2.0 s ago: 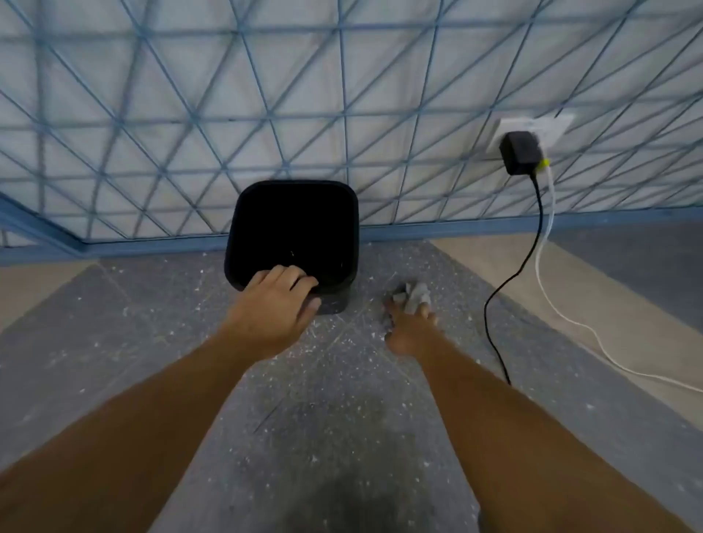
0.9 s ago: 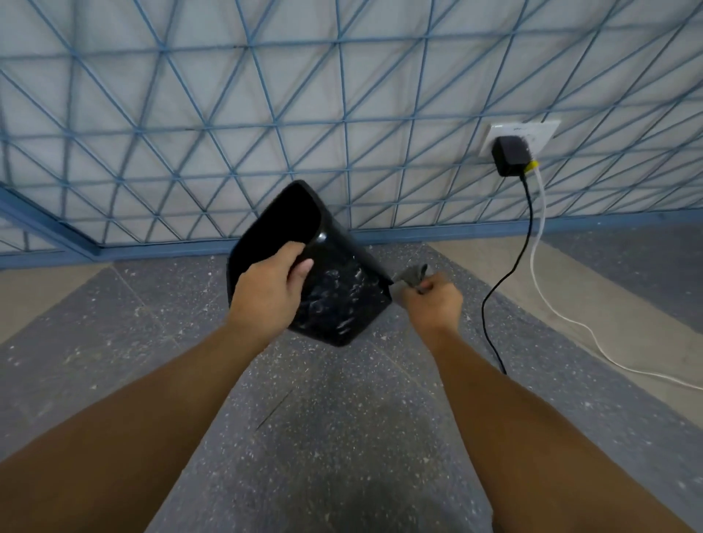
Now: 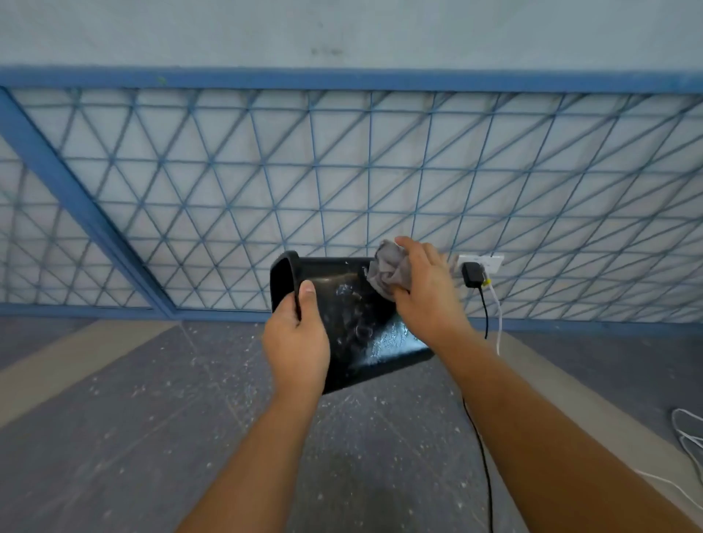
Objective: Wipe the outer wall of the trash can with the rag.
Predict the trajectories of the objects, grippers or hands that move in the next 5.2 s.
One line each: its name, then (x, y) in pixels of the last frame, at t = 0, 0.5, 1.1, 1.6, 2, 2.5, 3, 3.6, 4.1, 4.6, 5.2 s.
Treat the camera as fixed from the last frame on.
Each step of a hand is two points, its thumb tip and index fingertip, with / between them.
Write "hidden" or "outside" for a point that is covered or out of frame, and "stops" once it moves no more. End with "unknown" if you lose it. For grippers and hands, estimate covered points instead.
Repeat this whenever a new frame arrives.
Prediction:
black plastic trash can: (349, 319) (376, 342) (365, 338) (356, 334) (374, 330) (379, 331) (363, 310) (348, 303) (355, 261) (392, 149) outside
gray rag: (389, 269) (362, 292) (345, 306) (376, 305) (336, 321) (323, 324) (329, 347) (336, 326) (319, 325) (422, 231) outside
left hand: (306, 283)/(318, 319) (316, 313)/(334, 337) (304, 309)/(327, 320) (295, 308)/(316, 298) (304, 309)/(331, 309) (298, 309)/(329, 311) (294, 295)/(310, 296) (280, 298)/(296, 290) (239, 246)/(268, 245) (226, 40)/(276, 52) outside
right hand: (394, 285)/(397, 243) (376, 306)/(370, 280) (364, 321)/(352, 289) (369, 318)/(384, 279) (338, 325)/(335, 297) (321, 325)/(321, 304) (333, 352)/(324, 322) (342, 334)/(334, 301) (329, 343)/(308, 293) (416, 244)/(413, 174) outside

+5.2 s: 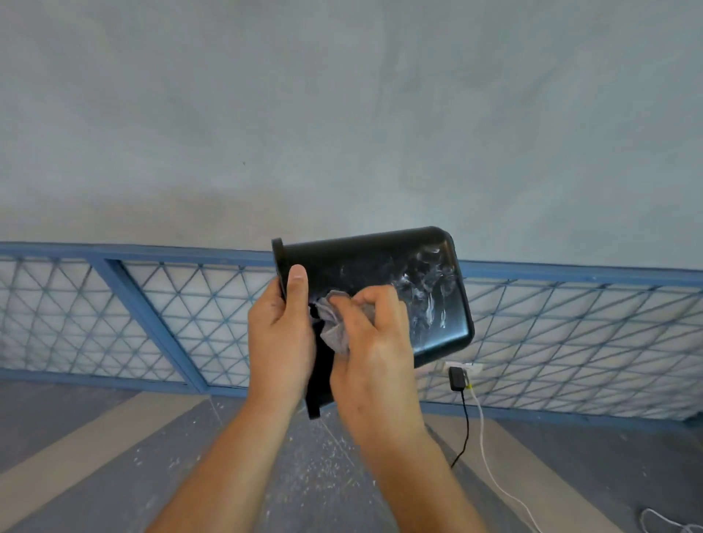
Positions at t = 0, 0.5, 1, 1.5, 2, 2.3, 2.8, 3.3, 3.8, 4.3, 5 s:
black plastic trash can: (372, 308) (392, 237) (409, 271) hidden hidden hidden hidden hidden hidden hidden hidden
gray rag: (334, 322) (302, 299) (171, 324) hidden hidden hidden hidden hidden hidden hidden hidden
left hand: (294, 266)/(321, 280) (230, 143)/(293, 190) outside/(176, 169) unknown
right hand: (347, 338)/(338, 297) (336, 329)/(309, 242) (261, 389)/(192, 213) unknown

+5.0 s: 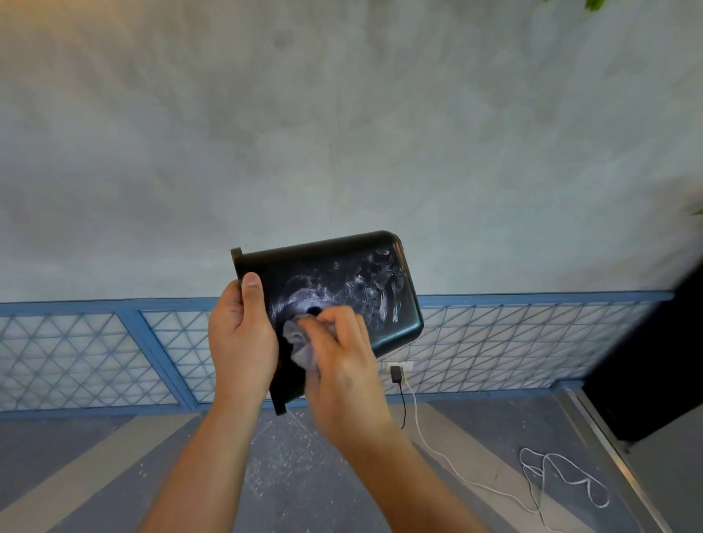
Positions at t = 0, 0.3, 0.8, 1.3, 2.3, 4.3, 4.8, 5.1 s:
black plastic trash can: (327, 311) (309, 304) (298, 303) (342, 269) (361, 236) (348, 223) (348, 218) (354, 218)
gray rag: (300, 342) (293, 342) (270, 303) (347, 246) (368, 239) (334, 242) (377, 242) (352, 252)
left hand: (245, 274)/(271, 294) (228, 269)/(255, 284) (225, 266)/(250, 281) (291, 237)/(304, 252) (313, 206)/(324, 224) (302, 196)/(313, 213) (295, 192)/(308, 206) (303, 191)/(316, 204)
right hand: (313, 346)/(304, 316) (303, 344)/(299, 318) (279, 314)/(275, 283) (348, 255)/(350, 233) (374, 250)/(368, 226) (348, 254)/(340, 227) (387, 245)/(383, 226) (362, 256)/(357, 237)

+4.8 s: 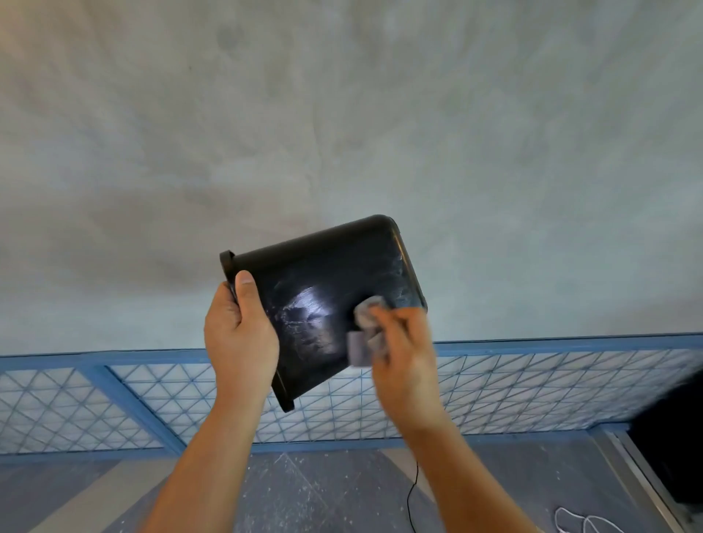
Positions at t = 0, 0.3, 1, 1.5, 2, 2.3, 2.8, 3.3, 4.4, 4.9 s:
black plastic trash can: (323, 302) (332, 300) (340, 301) (348, 310) (348, 317) (355, 334) (360, 322) (348, 317) (355, 335) (361, 333)
gray rag: (369, 330) (331, 349) (399, 300) (343, 327) (304, 364) (319, 302) (317, 308) (323, 348) (430, 291) (456, 303)
left hand: (236, 273)/(263, 286) (250, 269)/(276, 280) (260, 267)/(287, 284) (270, 271)/(292, 292) (267, 271)/(291, 291) (275, 280)/(296, 299) (287, 271)/(304, 284) (268, 263)/(281, 290) (270, 276)/(284, 302) (277, 279)/(294, 303)
right hand: (383, 334)/(377, 304) (346, 352)/(339, 324) (405, 309)/(403, 279) (343, 323)/(338, 303) (310, 365)/(299, 345) (322, 295)/(320, 273) (331, 314)/(317, 291) (330, 350)/(315, 330) (446, 294)/(439, 266) (449, 302)/(457, 279)

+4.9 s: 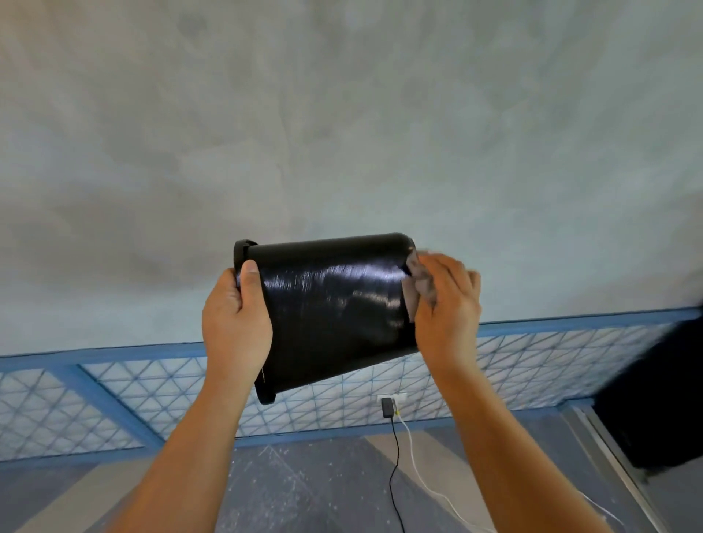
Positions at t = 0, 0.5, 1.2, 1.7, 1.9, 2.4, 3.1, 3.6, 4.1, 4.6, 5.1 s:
black plastic trash can: (328, 312) (316, 295) (323, 304) (315, 291) (325, 287) (289, 281) (305, 279) (291, 267) (308, 290) (324, 303) (336, 343)
gray rag: (418, 282) (406, 309) (364, 254) (373, 253) (299, 289) (383, 284) (285, 331) (376, 282) (391, 291) (411, 274) (413, 306)
left hand: (245, 262)/(263, 287) (233, 250)/(253, 276) (250, 261)/(263, 294) (250, 246)/(268, 272) (247, 238)/(261, 263) (199, 242)/(224, 263) (220, 237)/(242, 253) (193, 221)/(219, 239) (230, 228)/(251, 250) (272, 266)/(292, 260) (231, 272)/(284, 315)
right hand: (411, 281)/(419, 260) (407, 312)/(405, 285) (377, 261)/(368, 234) (382, 269)/(381, 236) (326, 299)/(310, 258) (393, 301)/(389, 262) (293, 331)/(276, 308) (388, 289)/(380, 259) (394, 281)/(391, 255) (422, 266)/(403, 268) (425, 295)/(409, 288)

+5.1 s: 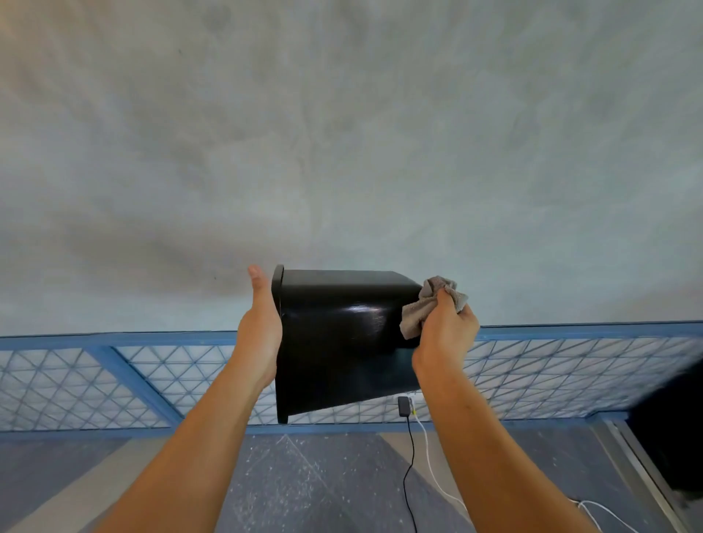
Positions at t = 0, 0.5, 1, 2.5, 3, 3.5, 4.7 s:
black plastic trash can: (349, 339) (356, 358) (347, 336) (354, 319) (356, 302) (338, 293) (247, 291)
gray rag: (431, 304) (442, 324) (432, 336) (373, 346) (342, 362) (321, 344) (220, 300)
left hand: (247, 263)/(299, 308) (291, 304)/(310, 312) (277, 302)/(294, 307) (290, 280)/(316, 303) (298, 280)/(326, 295) (276, 292)/(302, 313) (188, 293)/(211, 326)
right hand: (443, 294)/(427, 285) (452, 315)/(439, 309) (446, 322)/(427, 323) (373, 362)/(367, 331) (350, 369)/(340, 348) (330, 360)/(319, 329) (231, 303)/(218, 281)

